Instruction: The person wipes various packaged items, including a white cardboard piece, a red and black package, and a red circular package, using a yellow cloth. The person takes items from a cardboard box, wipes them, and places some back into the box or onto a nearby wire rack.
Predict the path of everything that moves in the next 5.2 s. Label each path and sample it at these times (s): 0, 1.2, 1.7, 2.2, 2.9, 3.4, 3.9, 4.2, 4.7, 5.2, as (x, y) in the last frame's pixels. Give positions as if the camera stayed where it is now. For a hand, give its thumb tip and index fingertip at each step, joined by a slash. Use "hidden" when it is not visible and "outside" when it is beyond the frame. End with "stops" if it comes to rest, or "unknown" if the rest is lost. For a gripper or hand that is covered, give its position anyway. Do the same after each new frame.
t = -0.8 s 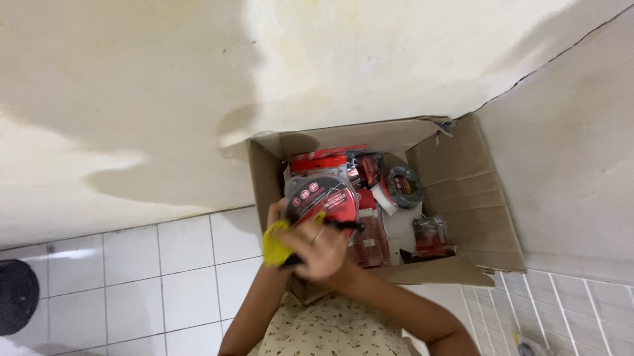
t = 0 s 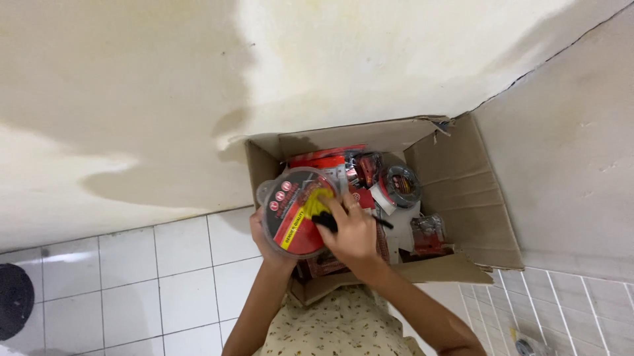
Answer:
red circular plastic package: (300, 213) (314, 206) (304, 209) (314, 216) (311, 217) (306, 213) (308, 215) (318, 213) (314, 219) (309, 209)
yellow and black cloth: (320, 208) (295, 232) (319, 205) (297, 202) (325, 195) (350, 203) (309, 199) (292, 226) (311, 193) (288, 254)
left hand: (263, 207)/(284, 185) (274, 210)/(293, 195) (266, 201)/(295, 186) (274, 204)/(302, 197) (271, 203)/(299, 194) (268, 194)/(295, 183) (270, 203)/(294, 194) (277, 204)/(296, 202) (279, 200)/(300, 198) (269, 199)/(294, 188)
right hand: (317, 221)/(321, 197) (305, 238)/(298, 225) (330, 222)/(322, 195) (304, 219)/(303, 193) (323, 208)/(312, 198) (358, 207)/(340, 188) (312, 220)/(312, 193) (294, 239)/(296, 212) (313, 211)/(319, 184) (303, 258)/(294, 234)

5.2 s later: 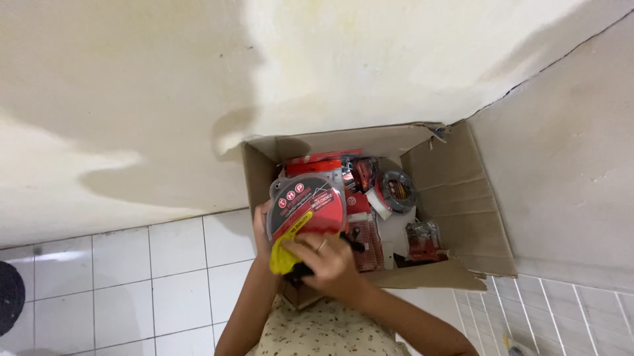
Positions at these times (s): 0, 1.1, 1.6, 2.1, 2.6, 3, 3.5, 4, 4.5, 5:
red circular plastic package: (307, 213) (317, 228) (312, 211) (294, 209) (295, 211) (296, 212) (300, 213) (311, 208) (306, 204) (312, 204)
yellow and black cloth: (285, 257) (309, 214) (280, 236) (308, 237) (303, 232) (319, 209) (322, 191) (295, 227) (305, 225) (285, 224)
left hand: (267, 202)/(292, 191) (281, 209)/(305, 205) (272, 205)/(295, 196) (256, 204)/(282, 182) (258, 203)/(283, 184) (261, 204)/(283, 188) (263, 206)/(285, 191) (270, 208)/(294, 197) (271, 206)/(291, 185) (268, 209)/(285, 202)
right hand: (300, 261)/(292, 237) (310, 227)/(325, 205) (290, 237)/(292, 213) (310, 239)/(317, 218) (302, 233)/(315, 217) (311, 214)/(326, 202) (317, 199)/(330, 186) (298, 240)/(307, 215) (302, 232)/(309, 223) (279, 242)/(284, 211)

